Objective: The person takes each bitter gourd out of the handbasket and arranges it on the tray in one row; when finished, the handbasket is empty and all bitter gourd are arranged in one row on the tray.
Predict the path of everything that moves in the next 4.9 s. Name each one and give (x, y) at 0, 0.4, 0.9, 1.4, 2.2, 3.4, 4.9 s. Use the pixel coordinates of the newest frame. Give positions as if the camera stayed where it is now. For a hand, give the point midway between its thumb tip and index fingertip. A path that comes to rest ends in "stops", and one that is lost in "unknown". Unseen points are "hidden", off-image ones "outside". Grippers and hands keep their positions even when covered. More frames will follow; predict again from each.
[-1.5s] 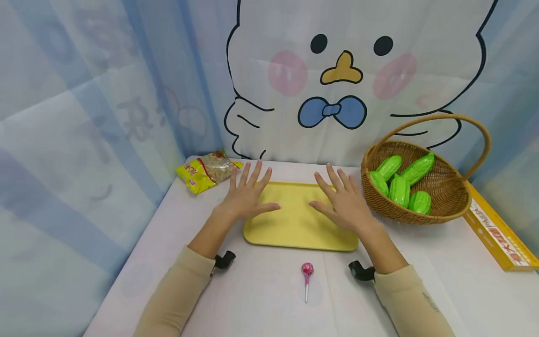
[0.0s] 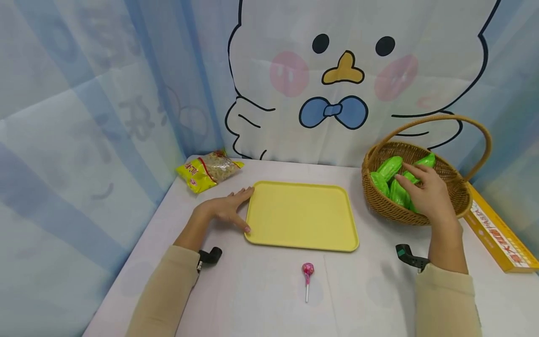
green bitter gourd: (399, 192) (400, 190) (400, 192) (402, 188) (392, 163) (297, 193) (266, 209)
right hand: (399, 168) (396, 178) (392, 186) (399, 175) (398, 155) (297, 186) (263, 200)

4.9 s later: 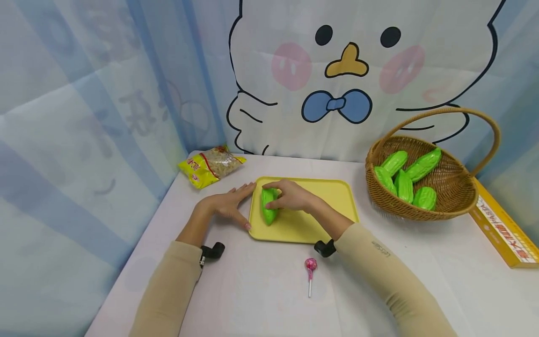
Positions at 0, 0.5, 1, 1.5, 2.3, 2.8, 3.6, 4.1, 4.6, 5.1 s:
right hand: (265, 196) (263, 196) (262, 195) (262, 195) (286, 184) (311, 175) (370, 159) (402, 160) (414, 166) (418, 181)

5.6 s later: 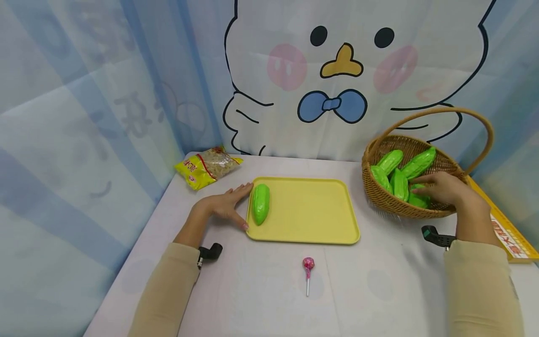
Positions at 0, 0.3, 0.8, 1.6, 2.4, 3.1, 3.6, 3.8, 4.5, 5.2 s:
green bitter gourd: (419, 198) (418, 198) (419, 196) (417, 178) (403, 172) (350, 177) (334, 176) (326, 178) (297, 194) (287, 203)
right hand: (410, 186) (409, 190) (412, 190) (415, 166) (407, 162) (353, 171) (336, 169) (328, 171) (299, 189) (286, 197)

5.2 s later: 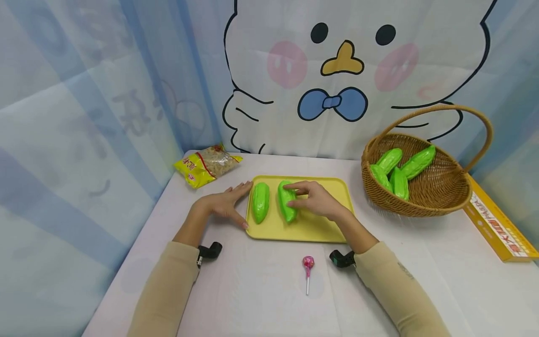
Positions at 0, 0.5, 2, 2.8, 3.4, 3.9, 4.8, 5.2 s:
right hand: (286, 196) (282, 194) (276, 195) (296, 180) (334, 162) (370, 152) (402, 149) (401, 155)

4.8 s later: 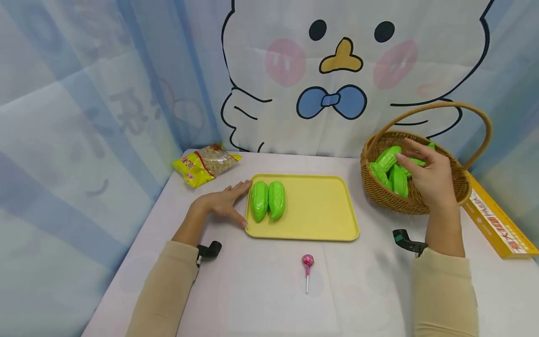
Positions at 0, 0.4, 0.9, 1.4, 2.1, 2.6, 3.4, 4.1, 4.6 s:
green bitter gourd: (399, 182) (399, 182) (399, 182) (399, 182) (398, 183) (399, 183) (409, 166) (400, 167) (377, 171)
right hand: (401, 147) (401, 153) (401, 162) (399, 169) (396, 178) (396, 178) (409, 158) (404, 163) (382, 169)

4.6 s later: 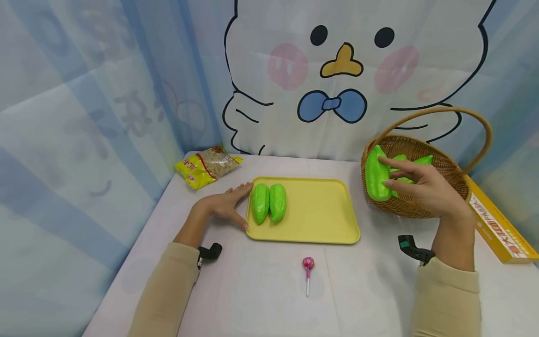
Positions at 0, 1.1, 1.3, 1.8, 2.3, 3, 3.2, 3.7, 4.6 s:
green bitter gourd: (377, 174) (326, 177) (319, 181) (304, 193) (298, 199) (296, 201) stops
right hand: (382, 172) (328, 172) (321, 177) (306, 188) (300, 192) stops

